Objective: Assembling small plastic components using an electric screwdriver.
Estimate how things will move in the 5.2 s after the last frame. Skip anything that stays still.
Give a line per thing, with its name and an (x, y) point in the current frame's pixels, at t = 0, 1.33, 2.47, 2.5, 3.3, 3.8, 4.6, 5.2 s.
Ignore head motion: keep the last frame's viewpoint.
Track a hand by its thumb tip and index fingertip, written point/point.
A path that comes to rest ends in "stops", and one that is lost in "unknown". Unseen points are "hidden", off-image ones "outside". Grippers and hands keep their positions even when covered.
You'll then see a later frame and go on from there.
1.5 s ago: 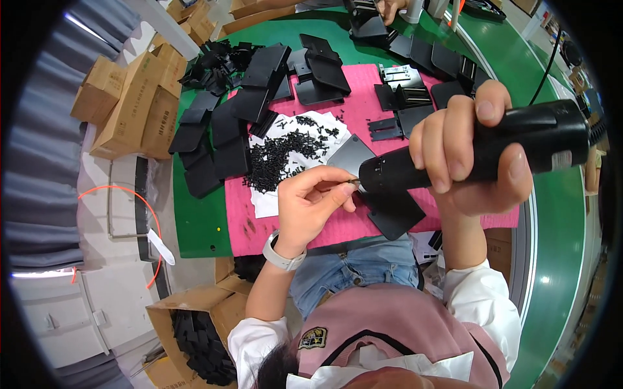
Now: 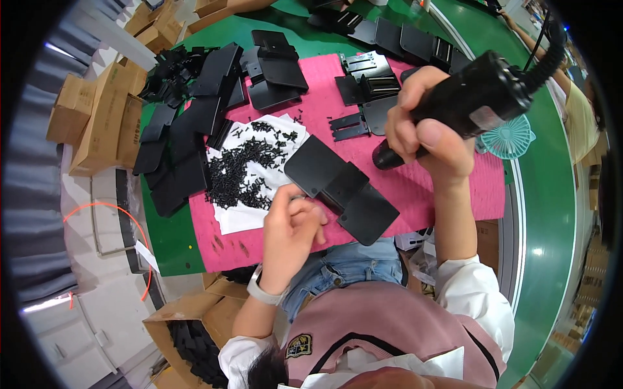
black electric screwdriver: (453, 107) (451, 133) (438, 88) (441, 89) (429, 123) (452, 108) (461, 107) (404, 193)
small black plastic plate: (343, 187) (343, 187) (343, 187) (343, 187) (332, 210) (331, 184) (336, 185) (353, 178)
left hand: (319, 211)/(313, 192) (310, 201)/(308, 179) (298, 200)/(298, 182) (296, 201)/(296, 183) (318, 226)/(326, 199) (337, 211)/(316, 174) (343, 205)/(317, 176) (352, 199)/(329, 177)
right hand: (417, 124)/(406, 102) (413, 170)/(392, 98) (393, 101)/(370, 76) (414, 92)/(381, 69) (493, 118)/(435, 81) (508, 105)/(455, 70) (562, 149)/(436, 57) (474, 216)/(427, 195)

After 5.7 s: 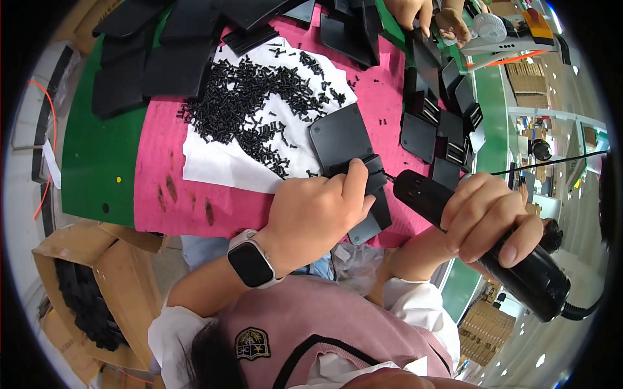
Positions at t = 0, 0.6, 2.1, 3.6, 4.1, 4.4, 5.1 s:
black electric screwdriver: (482, 241) (474, 259) (500, 191) (515, 208) (527, 218) (514, 208) (524, 222)
black plastic folding stand: (350, 165) (351, 167) (351, 172) (362, 185) (362, 185) (362, 185) (364, 178)
small black plastic plate: (371, 173) (373, 172) (363, 175) hidden hidden hidden (348, 167)
left hand: (363, 199)/(358, 166) (364, 198)/(356, 169) (360, 196)/(352, 170) (328, 169)/(330, 168) (318, 201)/(317, 188) (344, 225)/(348, 178) (348, 175)/(319, 145)
right hand: (521, 274)/(508, 257) (505, 293)/(470, 262) (550, 233)/(502, 172) (555, 240)/(559, 192) (549, 220)/(535, 195) (559, 223)/(555, 187) (552, 256)/(532, 192)

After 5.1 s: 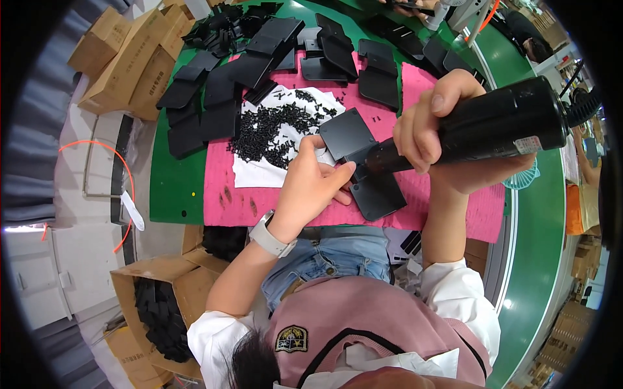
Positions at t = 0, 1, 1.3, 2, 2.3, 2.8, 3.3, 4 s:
black electric screwdriver: (467, 128) (434, 119) (452, 116) (476, 128) (465, 116) (462, 107) (467, 109) (473, 114)
black plastic folding stand: (362, 165) (361, 166) (362, 166) (361, 162) (363, 165) (363, 166) (366, 164) (387, 99)
left hand: (351, 167)/(329, 152) (352, 165)/(332, 149) (351, 167)/(332, 150) (350, 170)/(333, 149) (351, 170)/(333, 151) (352, 169)/(333, 152) (349, 171)/(333, 125) (389, 156)/(350, 82)
right hand: (551, 158)/(445, 94) (514, 122)/(386, 101) (551, 129)/(430, 83) (549, 164)/(466, 95) (546, 145)/(436, 82) (539, 114)/(438, 91) (506, 76)/(443, 65) (391, 164)/(399, 111)

